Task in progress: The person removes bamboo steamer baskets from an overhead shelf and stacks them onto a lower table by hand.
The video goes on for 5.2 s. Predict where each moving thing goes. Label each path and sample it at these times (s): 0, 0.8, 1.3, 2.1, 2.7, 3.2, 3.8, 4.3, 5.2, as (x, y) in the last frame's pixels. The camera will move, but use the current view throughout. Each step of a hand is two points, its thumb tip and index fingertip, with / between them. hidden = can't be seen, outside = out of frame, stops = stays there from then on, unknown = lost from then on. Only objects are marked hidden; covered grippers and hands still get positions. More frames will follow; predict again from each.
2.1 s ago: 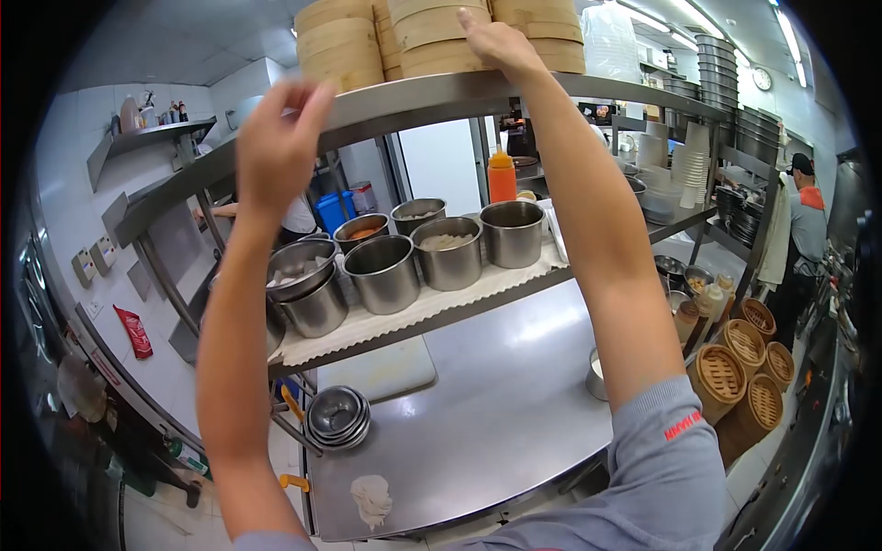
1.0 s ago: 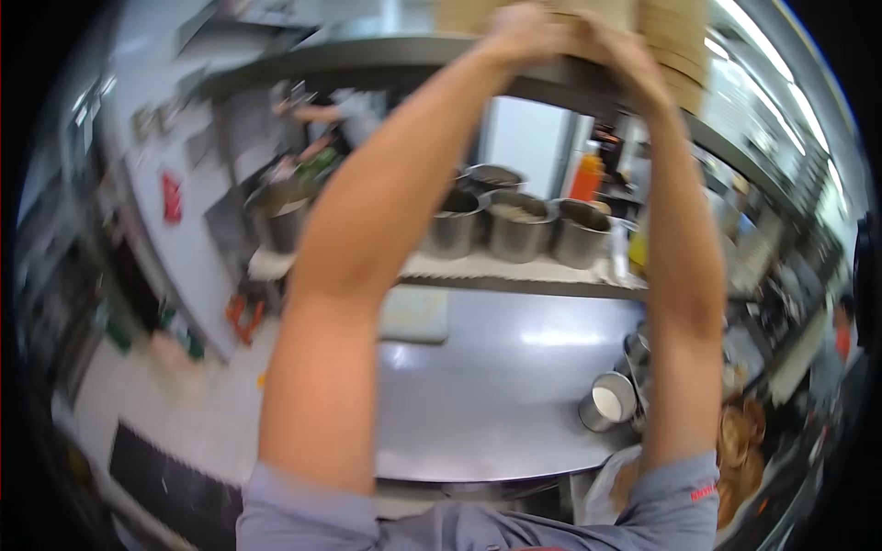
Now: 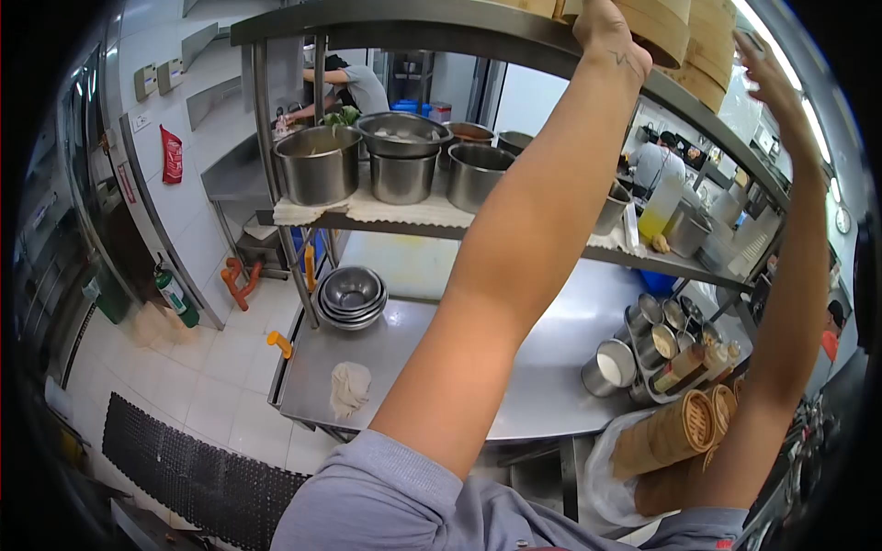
pale bamboo steamer stack: (645, 25) (718, 425) (668, 527) (656, 506) (660, 488) stops
clear plastic sheet: (604, 482) (604, 482) (604, 482) (604, 482) (650, 497) (639, 509) (642, 500) (619, 498) (615, 502)
left hand: outside (649, 423)/(669, 392) (652, 504)/(657, 495) (624, 486)/(617, 482) (598, 536)/(594, 534) (593, 538)/(593, 537) (593, 539)/(609, 528) (574, 511)/(579, 508) (589, 491)/(598, 470)
right hand: (749, 45)/(746, 34) (765, 507)/(796, 486) outside (659, 513)/(676, 518) (627, 509)/(670, 512) (629, 506)/(668, 509) (625, 505)/(659, 515) (631, 496)/(658, 514) (608, 540)/(605, 537)

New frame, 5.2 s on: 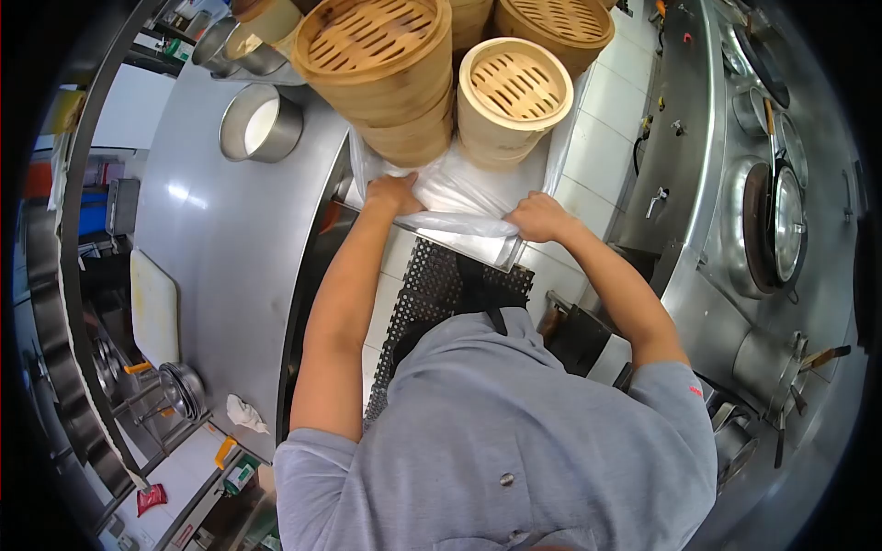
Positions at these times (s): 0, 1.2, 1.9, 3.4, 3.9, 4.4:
clear plastic sheet: (462, 200) (523, 204) (461, 184) stops
left hand: (426, 214)/(413, 173) (520, 181)/(537, 170) (219, 318)/(202, 296) (161, 477)/(161, 473) unknown
right hand: (524, 229)/(518, 227) (562, 237)/(556, 229) (345, 264)/(307, 236) unknown

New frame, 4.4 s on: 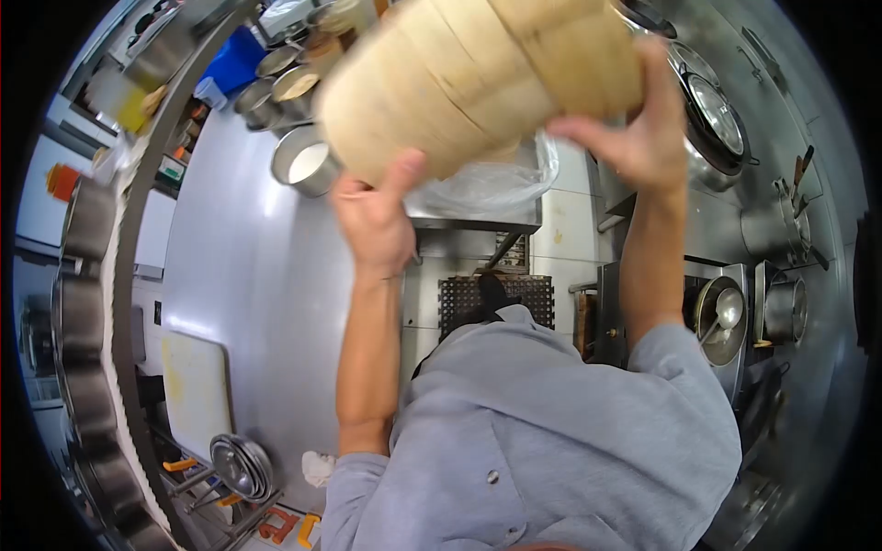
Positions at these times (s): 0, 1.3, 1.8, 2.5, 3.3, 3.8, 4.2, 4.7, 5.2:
bamboo steamer stack: (482, 76) (488, 139) (487, 149) stops
bamboo steamer stack: hidden hidden hidden hidden hidden outside (592, 19) (550, 56) (508, 73)
left hand: (405, 155)/(393, 130) (475, 221)/(472, 218) (398, 227)/(393, 219) (44, 283)/(48, 264) unknown
right hand: (545, 129)/(594, 44) (475, 178)/(466, 152) (351, 47)/(322, 18) unknown

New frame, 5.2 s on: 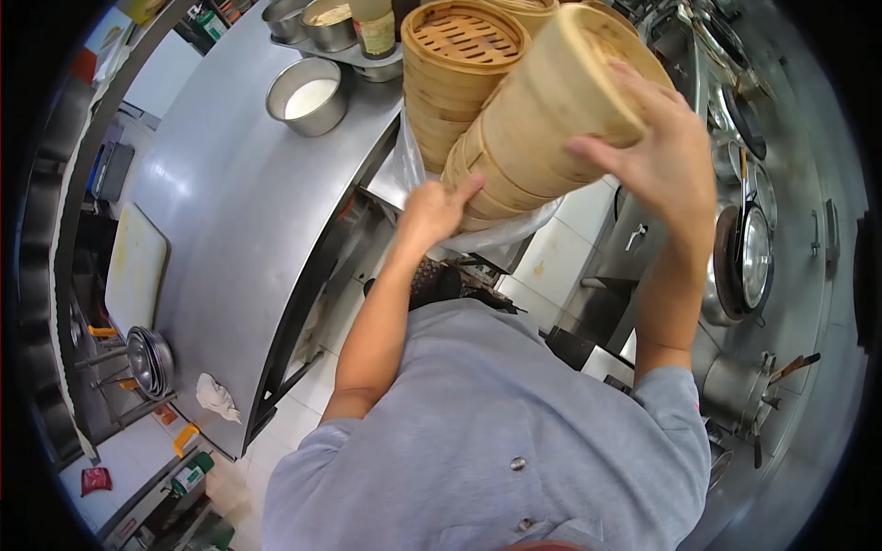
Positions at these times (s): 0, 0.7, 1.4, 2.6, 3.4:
bamboo steamer stack: (551, 121) (524, 87) (541, 92) hidden hidden
left hand: (478, 179)/(468, 182) (433, 137)/(449, 111) (473, 149)/(443, 96) unknown
right hand: (582, 141)/(602, 72) (527, 163)/(611, 107) (541, 181)/(583, 118) unknown

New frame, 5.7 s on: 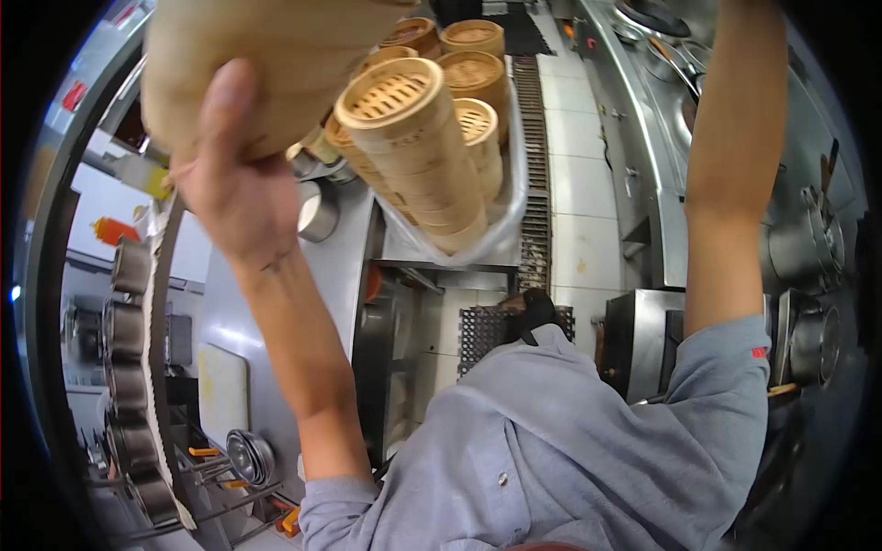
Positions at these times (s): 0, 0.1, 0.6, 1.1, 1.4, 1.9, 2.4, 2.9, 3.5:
bamboo steamer stack: (455, 227) (455, 227) (455, 227) (455, 227) (455, 227) (455, 227) (463, 203) (468, 147) (468, 147)
bamboo steamer stack: (411, 138) (411, 138) (411, 138) (411, 138) (411, 138) (411, 138) (402, 134) (396, 150) (429, 143)
stained bamboo steamer stack: (283, 62) (433, 33) (554, 29) (483, 36) (466, 50) (456, 29) (441, 28) stops
single bamboo steamer basket: hidden hidden outside hidden hidden hidden outside outside (369, 75)
left hand: (282, 50)/(258, 13) (415, 38)/outside (533, 84)/(516, 70) (463, 100)/(454, 95) (458, 109)/(462, 121) (497, 183)/(481, 176) (479, 199)/(414, 206) (438, 205)/(372, 216) (328, 127)/(302, 115)

